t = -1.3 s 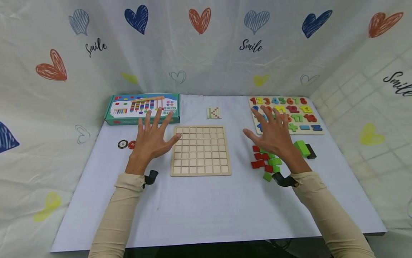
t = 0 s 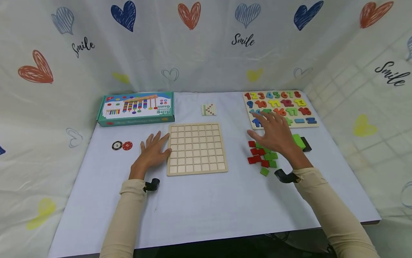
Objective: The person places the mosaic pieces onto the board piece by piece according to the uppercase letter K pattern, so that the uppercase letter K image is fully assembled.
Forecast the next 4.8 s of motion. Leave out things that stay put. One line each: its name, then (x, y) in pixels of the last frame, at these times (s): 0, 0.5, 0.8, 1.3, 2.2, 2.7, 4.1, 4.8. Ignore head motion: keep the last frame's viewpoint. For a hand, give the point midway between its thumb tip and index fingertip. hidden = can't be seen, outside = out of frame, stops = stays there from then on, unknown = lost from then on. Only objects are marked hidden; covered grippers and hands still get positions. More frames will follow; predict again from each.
green square mosaic tile: hidden (264, 140) (264, 141) (265, 140) (257, 131) (238, 125) (180, 129) (180, 129)
right hand: (258, 124) (268, 140) (269, 143) (269, 143) (261, 134) (240, 128) (185, 127) (185, 128)

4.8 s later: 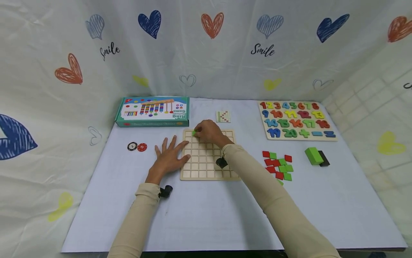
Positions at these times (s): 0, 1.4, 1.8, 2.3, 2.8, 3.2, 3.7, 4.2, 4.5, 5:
green square mosaic tile: (273, 156) (273, 156) (272, 154) (272, 153) (272, 153) (273, 153) (270, 149) (242, 139) (222, 137) (199, 136)
right hand: (200, 133) (275, 152) (278, 156) (277, 156) (278, 156) (279, 155) (277, 149) (248, 139) (228, 136) (206, 135)

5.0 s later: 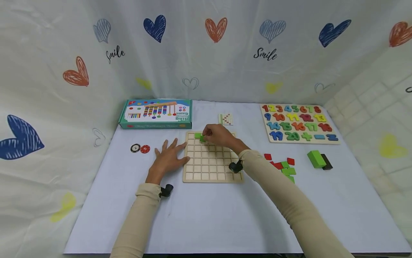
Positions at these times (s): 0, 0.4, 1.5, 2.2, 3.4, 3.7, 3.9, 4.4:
right hand: (209, 137) (204, 140) (208, 141) (272, 152) (290, 166) stops

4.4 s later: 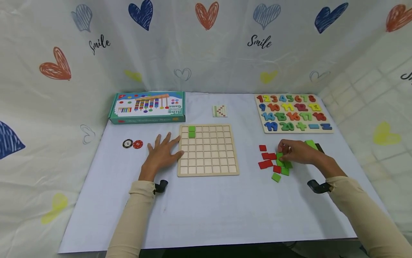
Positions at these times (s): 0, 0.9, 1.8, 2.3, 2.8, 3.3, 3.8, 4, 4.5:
green square mosaic tile: (280, 155) (254, 139) (191, 140) stops
right hand: (285, 157) (260, 140) (197, 139) (197, 142) (197, 141) (199, 142) (225, 141) (245, 143) (284, 163)

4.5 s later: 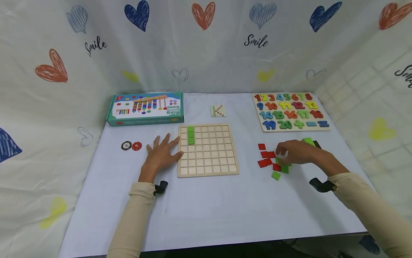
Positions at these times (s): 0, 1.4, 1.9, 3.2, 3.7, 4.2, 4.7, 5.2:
green square mosaic tile: (279, 161) (278, 158) (276, 152) (204, 142) (191, 148) stops
right hand: (282, 161) (285, 159) (282, 153) (210, 143) (196, 148) (196, 149) (196, 148) (220, 147)

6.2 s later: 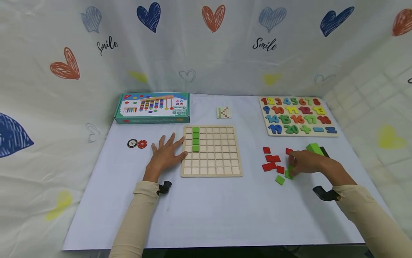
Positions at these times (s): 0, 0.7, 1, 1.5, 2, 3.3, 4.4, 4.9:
green square mosaic tile: (290, 168) (290, 168) (290, 168) (290, 169) (290, 161) (196, 154) stops
right hand: (297, 171) (297, 171) (297, 171) (297, 170) (296, 162) (202, 154) (209, 154) (248, 151)

